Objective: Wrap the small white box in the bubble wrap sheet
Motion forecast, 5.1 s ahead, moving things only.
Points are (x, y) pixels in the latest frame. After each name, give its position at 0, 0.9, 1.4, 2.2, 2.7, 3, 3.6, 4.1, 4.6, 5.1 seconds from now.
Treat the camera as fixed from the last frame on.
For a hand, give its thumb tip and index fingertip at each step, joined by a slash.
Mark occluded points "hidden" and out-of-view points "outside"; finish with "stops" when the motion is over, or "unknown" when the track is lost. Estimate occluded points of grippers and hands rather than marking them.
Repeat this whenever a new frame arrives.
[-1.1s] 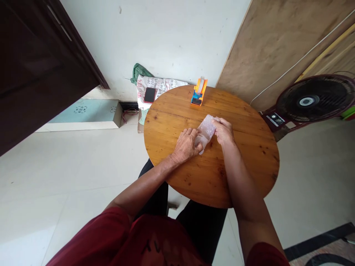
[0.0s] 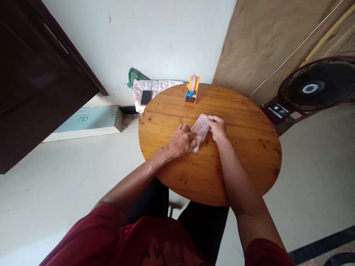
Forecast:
translucent bubble wrap sheet: (200, 130) (196, 135) (193, 141) (188, 145) (193, 144) (197, 140) (196, 143) (196, 146) stops
left hand: (195, 140)/(197, 137) (195, 140)/(192, 127) (194, 138)/(196, 135) (186, 151)/(197, 138) (195, 148)/(197, 141) (198, 138)/(198, 140) (200, 144)/(205, 139) (198, 144)/(207, 140) (200, 148)/(205, 143) (201, 146)/(203, 140)
right hand: (204, 118)/(208, 120) (196, 130)/(199, 133) (194, 139)/(195, 140) (192, 151)/(186, 148) (198, 145)/(195, 142) (196, 147)/(198, 131) (196, 147)/(201, 128) (197, 145)/(203, 127) (206, 138)/(205, 134) (205, 140)/(202, 141)

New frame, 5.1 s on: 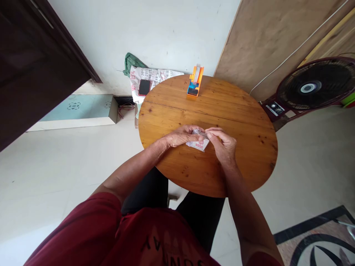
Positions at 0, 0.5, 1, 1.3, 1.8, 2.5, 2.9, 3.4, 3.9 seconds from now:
left hand: (206, 140)/(206, 134) (205, 134)/(205, 135) (203, 129)/(205, 133) (203, 129)/(207, 130) (201, 128)/(202, 122) (200, 128)/(197, 126) (202, 132)/(199, 132) stops
right hand: (209, 134)/(205, 135) (206, 136)/(201, 136) (205, 141)/(199, 139) (206, 140)/(209, 126) (196, 146)/(201, 125) (200, 145)/(205, 126) (201, 144)/(205, 126) (201, 143)/(203, 128) (201, 142)/(199, 134)

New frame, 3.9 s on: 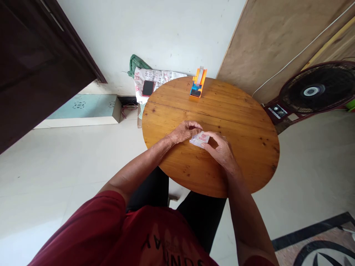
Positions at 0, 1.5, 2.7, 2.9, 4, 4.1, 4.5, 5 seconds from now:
right hand: (203, 143)/(201, 135) (202, 145)/(206, 131) (203, 146)/(204, 135) (203, 146)/(204, 135) (205, 143)/(209, 129) (205, 143)/(209, 128) (210, 133)/(208, 128) (209, 127)/(207, 129)

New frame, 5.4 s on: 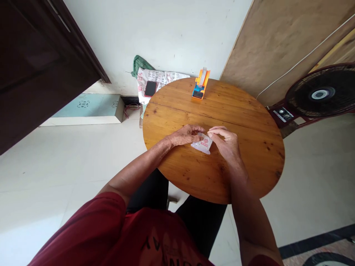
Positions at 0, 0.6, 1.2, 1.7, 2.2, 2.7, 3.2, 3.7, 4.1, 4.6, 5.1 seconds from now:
left hand: (203, 139)/(205, 134) (203, 138)/(205, 135) (203, 138)/(205, 137) (203, 138)/(205, 137) (203, 138)/(205, 137) (203, 138)/(205, 136) (202, 138)/(202, 135) (201, 137)/(203, 134) (196, 138)/(201, 139) (196, 138)/(201, 139) (195, 138)/(196, 140)
right hand: (211, 133)/(207, 136) (208, 138)/(203, 139) (220, 136)/(215, 135) (212, 139)/(205, 138) (212, 140)/(205, 137) (215, 139)/(212, 132) (206, 150)/(206, 135) (208, 152)/(208, 134) (209, 152)/(206, 144) (208, 151)/(204, 143) (208, 151)/(206, 150)

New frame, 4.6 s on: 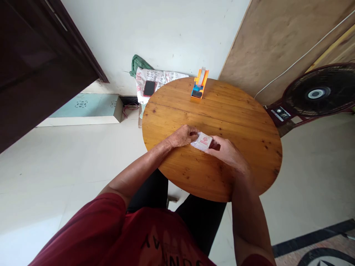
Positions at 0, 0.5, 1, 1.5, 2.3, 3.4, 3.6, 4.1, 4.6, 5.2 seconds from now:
right hand: (207, 151)/(204, 142) (208, 150)/(205, 150) (208, 150)/(204, 148) (209, 152)/(207, 153) (210, 152)/(206, 151) (210, 149)/(206, 151) (209, 149)/(203, 148) (210, 149)/(206, 151) (210, 148)/(204, 149) (210, 147)/(205, 148)

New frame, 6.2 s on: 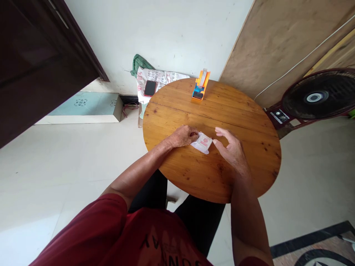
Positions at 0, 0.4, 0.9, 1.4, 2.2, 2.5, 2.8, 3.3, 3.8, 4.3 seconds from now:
small white box with red logo: (203, 142) (202, 142) (201, 143) (202, 143) (203, 144) (203, 146) (203, 147) (204, 148) (203, 149) (202, 151)
left hand: (196, 137)/(196, 140) (196, 137)/(197, 139) (196, 137)/(198, 139) (196, 137)/(199, 138) (204, 136)/(200, 140) (206, 140)/(202, 140) (205, 144)/(203, 140) (206, 148)/(207, 140) (207, 148)/(208, 139) (206, 147)/(206, 143)
right hand: (215, 140)/(214, 128) (211, 140)/(210, 132) (207, 140)/(206, 136) (210, 137)/(206, 140) (214, 136)/(210, 136) (216, 135)/(211, 135) (218, 135)/(213, 135) (221, 134)/(217, 134) (220, 134)/(218, 135) (223, 133)/(220, 134)

